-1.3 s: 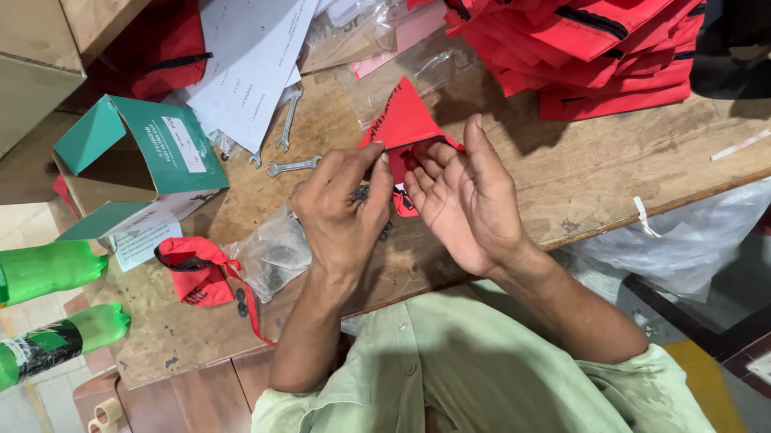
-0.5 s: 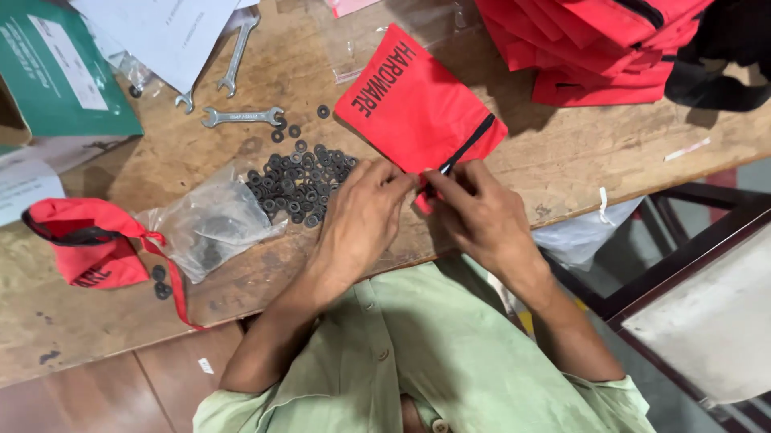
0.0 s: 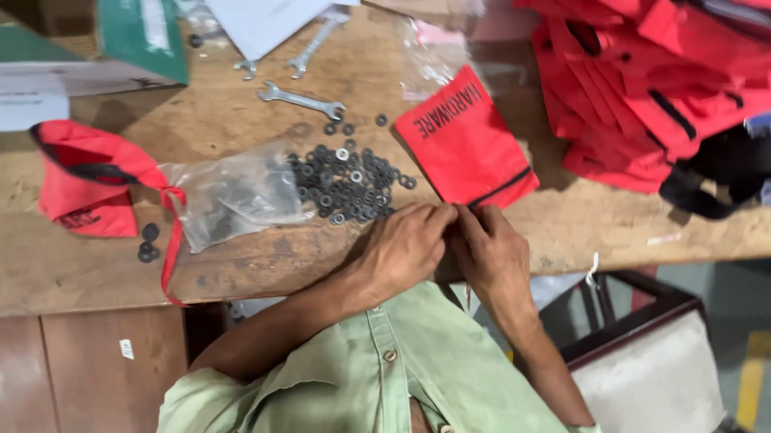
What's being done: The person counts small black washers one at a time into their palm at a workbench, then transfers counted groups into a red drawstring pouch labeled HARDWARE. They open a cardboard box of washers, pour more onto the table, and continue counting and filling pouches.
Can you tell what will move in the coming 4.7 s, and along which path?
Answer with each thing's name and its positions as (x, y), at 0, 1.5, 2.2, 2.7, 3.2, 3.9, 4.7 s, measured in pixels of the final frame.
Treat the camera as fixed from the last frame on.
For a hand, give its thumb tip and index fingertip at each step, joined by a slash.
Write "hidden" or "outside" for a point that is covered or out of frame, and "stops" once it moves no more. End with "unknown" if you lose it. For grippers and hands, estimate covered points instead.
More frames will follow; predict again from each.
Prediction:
red HARDWARE zipper pouch: (466, 141) (452, 185) outside outside hidden hidden hidden
left hand: (437, 240)/(449, 211) (444, 259)/(445, 237) (341, 224)/(326, 216) (363, 238)/(364, 232) (345, 211)/(346, 189) (326, 195)/(320, 174) (301, 217)/(343, 178)
right hand: (458, 236)/(459, 203) (541, 211)/(520, 180) outside outside (459, 126)/(454, 116) (433, 148)/(423, 138) (365, 193)/(355, 185)

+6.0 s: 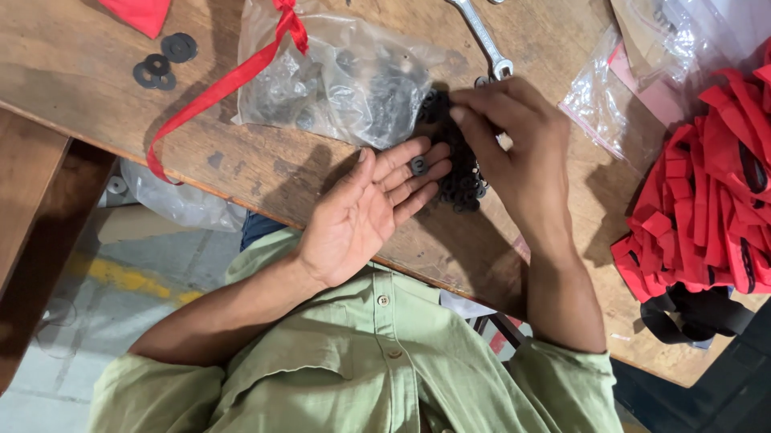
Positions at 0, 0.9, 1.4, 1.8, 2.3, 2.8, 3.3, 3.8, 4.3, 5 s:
handful of small black washers: (417, 165) (401, 178) (385, 183) stops
left hand: (363, 150)/(427, 141) (353, 147)/(425, 142) (350, 145)/(422, 140) (344, 149)/(422, 141) (338, 151)/(418, 146) (335, 152)/(414, 146) (334, 151)/(414, 145) (338, 150)/(416, 142) (331, 155)/(412, 143) (328, 156)/(409, 142)
right hand: (460, 115)/(456, 96) (447, 162)/(440, 136) (417, 193)/(408, 171) (443, 111)/(439, 85) (456, 120)/(445, 98) (442, 133)/(442, 102) (452, 124)/(459, 111) (434, 166)/(434, 142) (452, 112)/(454, 97) (441, 128)/(447, 112)

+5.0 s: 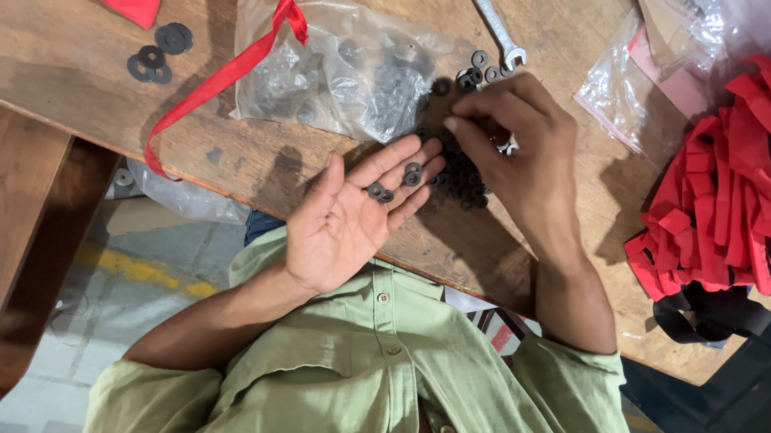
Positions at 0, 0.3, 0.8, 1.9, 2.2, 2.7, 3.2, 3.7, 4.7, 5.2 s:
handful of small black washers: (395, 184) (402, 180) (404, 178) (407, 181) (408, 181) (412, 182) (405, 176) (405, 176) (411, 170) (414, 176)
left hand: (333, 154)/(418, 141) (334, 151)/(422, 136) (329, 149)/(420, 129) (333, 145)/(426, 129) (328, 144)/(425, 129) (330, 144)/(430, 128) (331, 146)/(425, 129) (326, 145)/(419, 132) (328, 135)/(423, 118) (334, 143)/(428, 126)
right hand: (453, 127)/(459, 111) (442, 192)/(443, 171) (432, 204)/(435, 173) (477, 193)/(480, 172) (548, 173)/(558, 163) (466, 218)/(464, 190) (418, 230)/(392, 188) (462, 203)/(474, 173) (477, 170)/(484, 159) (474, 177)/(487, 166)

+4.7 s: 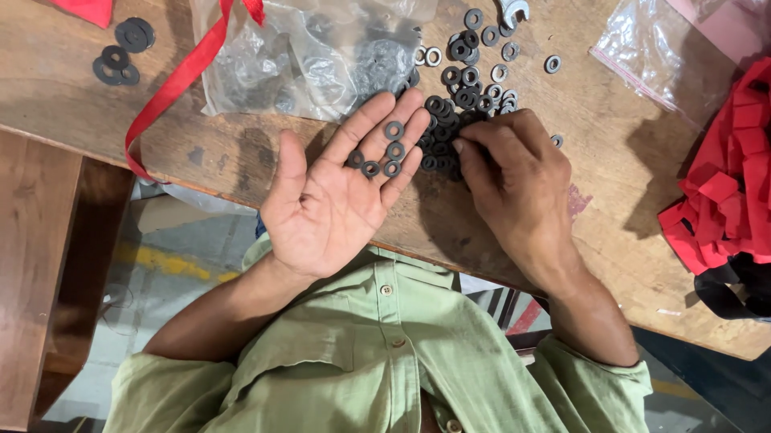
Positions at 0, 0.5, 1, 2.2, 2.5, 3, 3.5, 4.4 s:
handful of small black washers: (381, 155) (384, 161) (385, 163) (388, 151) (386, 155) (379, 173) (381, 160) (386, 147)
left hand: (282, 128)/(390, 96) (289, 135)/(394, 104) (291, 136)/(400, 110) (289, 130)/(398, 98) (289, 131)/(397, 100) (301, 137)/(402, 127) (292, 135)/(400, 110) (287, 130)/(396, 98)
right hand: (462, 146)/(468, 132) (459, 154)/(472, 140) (433, 130)/(432, 120) (439, 180)/(434, 158) (444, 174)/(452, 160) (395, 150)/(382, 125) (506, 156)/(510, 147) (463, 190)/(472, 168)

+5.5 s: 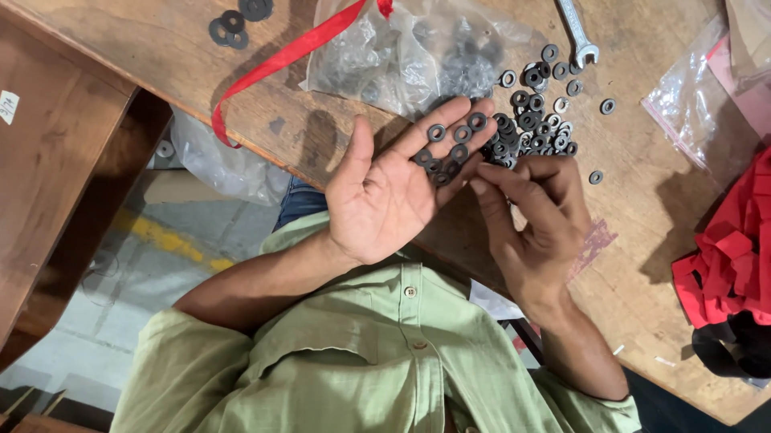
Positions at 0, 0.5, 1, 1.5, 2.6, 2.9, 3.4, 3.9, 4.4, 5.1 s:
handful of small black washers: (448, 149) (450, 145) (451, 147) (452, 146) (453, 154) (454, 154) (459, 156) (493, 187) (552, 207) (560, 212)
left hand: (354, 116)/(464, 107) (343, 115)/(466, 98) (342, 109)/(469, 96) (336, 107)/(470, 94) (347, 113)/(473, 102) (350, 114)/(474, 105) (367, 115)/(476, 112) (409, 127)/(526, 129) (494, 141)/(592, 156) (528, 149)/(598, 178)
right hand: (477, 188)/(488, 167) (465, 203)/(455, 173) (462, 207)/(445, 182) (476, 207)/(460, 177) (495, 190)/(474, 145) (507, 181)/(494, 125) (536, 176)/(531, 120) (615, 250)/(635, 211) (642, 268)/(595, 198) (602, 213)/(574, 175)

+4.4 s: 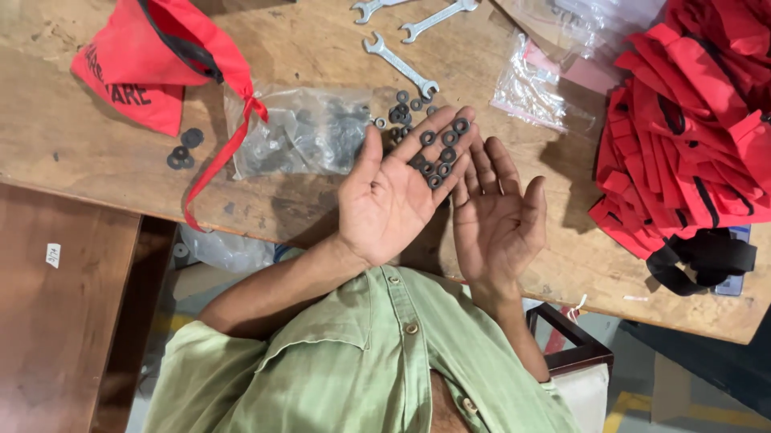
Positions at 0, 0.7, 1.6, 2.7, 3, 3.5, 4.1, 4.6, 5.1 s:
red HARDWARE zipper pouch: hidden outside outside outside (707, 85) (472, 101) (530, 131) (558, 152) (569, 151)
handful of small black washers: (437, 155) (446, 157) hidden (520, 239) (517, 233) (518, 231) (538, 208) (536, 198) (572, 184)
left hand: (367, 123)/(453, 108) (398, 119)/(465, 122) (470, 170)/(520, 116) (762, 121)/outside (614, 99)/(641, 81) (489, 160)/(481, 149) (514, 177)/(531, 157) (533, 184)/(543, 168) (538, 152)/(545, 129)
right hand: (544, 180)/(491, 141) (508, 152)/(474, 130) (442, 169)/(446, 130) (540, 212)/(532, 227) (540, 210)/(529, 217) (553, 218)/(524, 197) (584, 190)/(550, 173) (588, 189)/(540, 167) (650, 181)/(561, 142)

